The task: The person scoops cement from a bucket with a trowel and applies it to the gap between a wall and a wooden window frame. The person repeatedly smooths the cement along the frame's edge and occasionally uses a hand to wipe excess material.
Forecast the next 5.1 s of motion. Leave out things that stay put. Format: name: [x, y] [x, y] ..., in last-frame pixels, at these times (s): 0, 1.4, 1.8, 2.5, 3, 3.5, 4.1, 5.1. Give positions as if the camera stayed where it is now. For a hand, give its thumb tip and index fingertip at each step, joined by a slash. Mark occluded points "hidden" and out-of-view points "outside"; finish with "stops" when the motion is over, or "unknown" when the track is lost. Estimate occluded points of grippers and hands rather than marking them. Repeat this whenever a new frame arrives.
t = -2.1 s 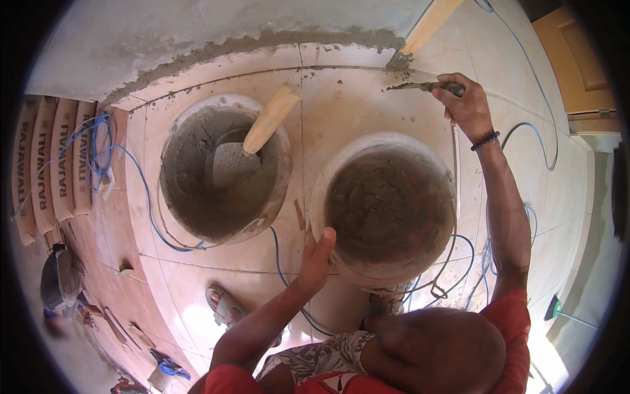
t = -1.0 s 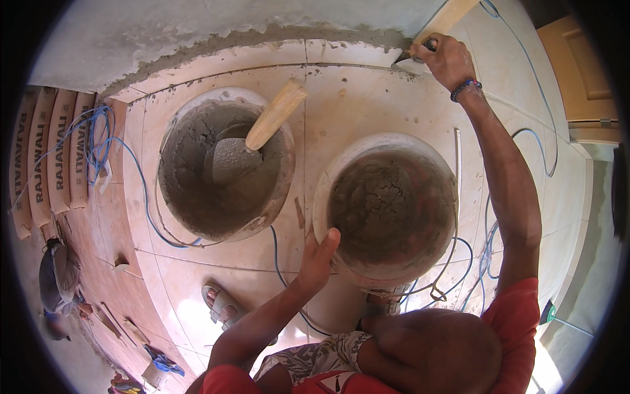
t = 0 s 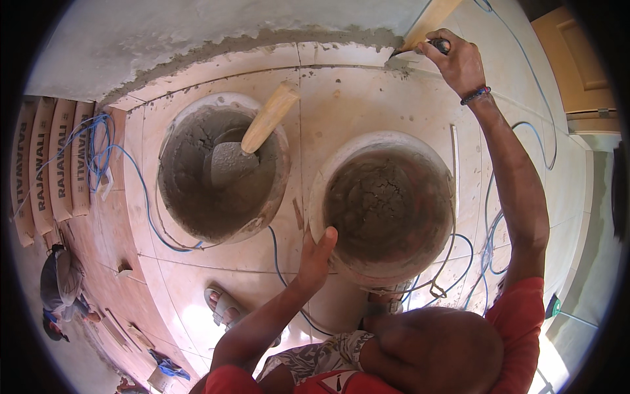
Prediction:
metal putty trowel with dark handle: [415, 48] [436, 54] [459, 57] [457, 166] [471, 157] [442, 93] [411, 48] [409, 65]
left hand: [332, 228]/[326, 207] [277, 236]/[289, 223] [311, 246]/[308, 224] [321, 225]/[327, 212] [322, 219]/[326, 207] [326, 221]/[328, 202] stops
right hand: [420, 45]/[431, 39] [449, 41]/[447, 42] [479, 52]/[476, 55] [505, 188]/[491, 163] [506, 196]/[486, 174] [474, 111]/[481, 105] [432, 43]/[436, 36] [425, 64]/[428, 57]

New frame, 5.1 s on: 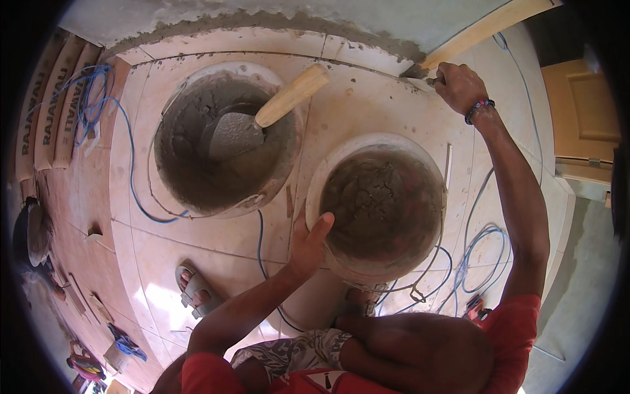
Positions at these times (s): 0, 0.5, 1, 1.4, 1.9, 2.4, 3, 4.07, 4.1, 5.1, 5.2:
metal putty trowel with dark handle: [425, 81] [443, 58] [443, 99] [440, 144] [427, 214] [396, 217] [382, 218] [461, 158] [466, 150] [420, 72] [420, 70]
left hand: [328, 212]/[326, 190] [338, 206]/[334, 186] [363, 189]/[344, 171] [359, 184]/[340, 169] [319, 204]/[324, 195] [315, 210]/[320, 194] [317, 208]/[324, 192] [309, 209]/[323, 200] [309, 209]/[322, 199] [312, 212]/[321, 197] [314, 213]/[322, 197]
right hand: [441, 83]/[444, 78] [460, 62]/[465, 57] [421, 112]/[421, 92] [407, 139]/[402, 108] [466, 246]/[462, 209] [428, 228]/[422, 215] [407, 235]/[398, 215] [476, 208]/[483, 179] [479, 200]/[488, 172] [440, 74]/[444, 69] [439, 72]/[442, 65]

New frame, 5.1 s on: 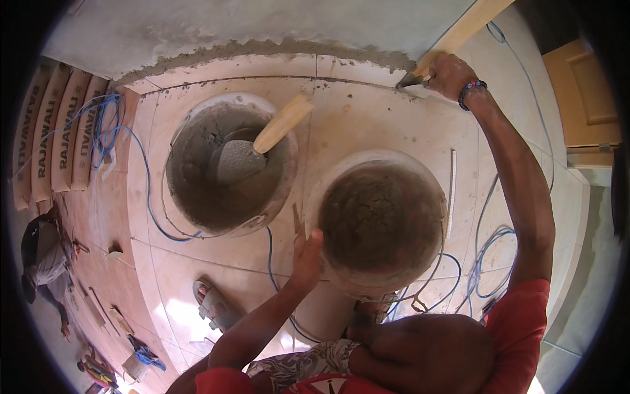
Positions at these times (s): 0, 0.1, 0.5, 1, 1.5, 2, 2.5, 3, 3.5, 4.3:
metal putty trowel with dark handle: [412, 81] [412, 78] [420, 70] [427, 100] [412, 88] [444, 93] [423, 100] [421, 98] [428, 102] [416, 87]
right hand: [432, 80]/[436, 74] [431, 78]/[433, 71] [441, 69]/[441, 61] [448, 107]/[448, 100] [433, 97]/[429, 89] [461, 116]/[460, 104] [443, 113]/[440, 106] [441, 118]/[437, 108] [448, 123]/[442, 111] [438, 93]/[435, 88]

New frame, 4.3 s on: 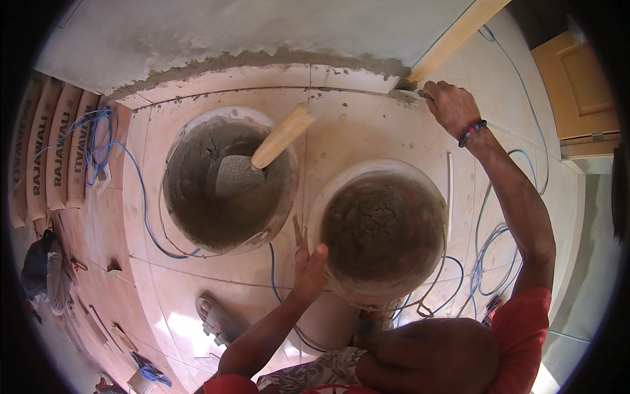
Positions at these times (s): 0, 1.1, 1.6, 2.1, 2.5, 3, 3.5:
metal putty trowel with dark handle: [411, 94] [414, 103] [420, 89] [453, 114] [435, 222] [389, 241] [397, 236]
left hand: [319, 244]/[321, 220] [315, 248]/[311, 226] [314, 253]/[312, 233] [311, 244]/[319, 227] stops
right hand: [434, 98]/[430, 93] [430, 121]/[425, 113] [446, 102]/[441, 92] [473, 146]/[473, 131] [482, 248]/[474, 224] [426, 250]/[413, 235] [443, 245]/[428, 230]

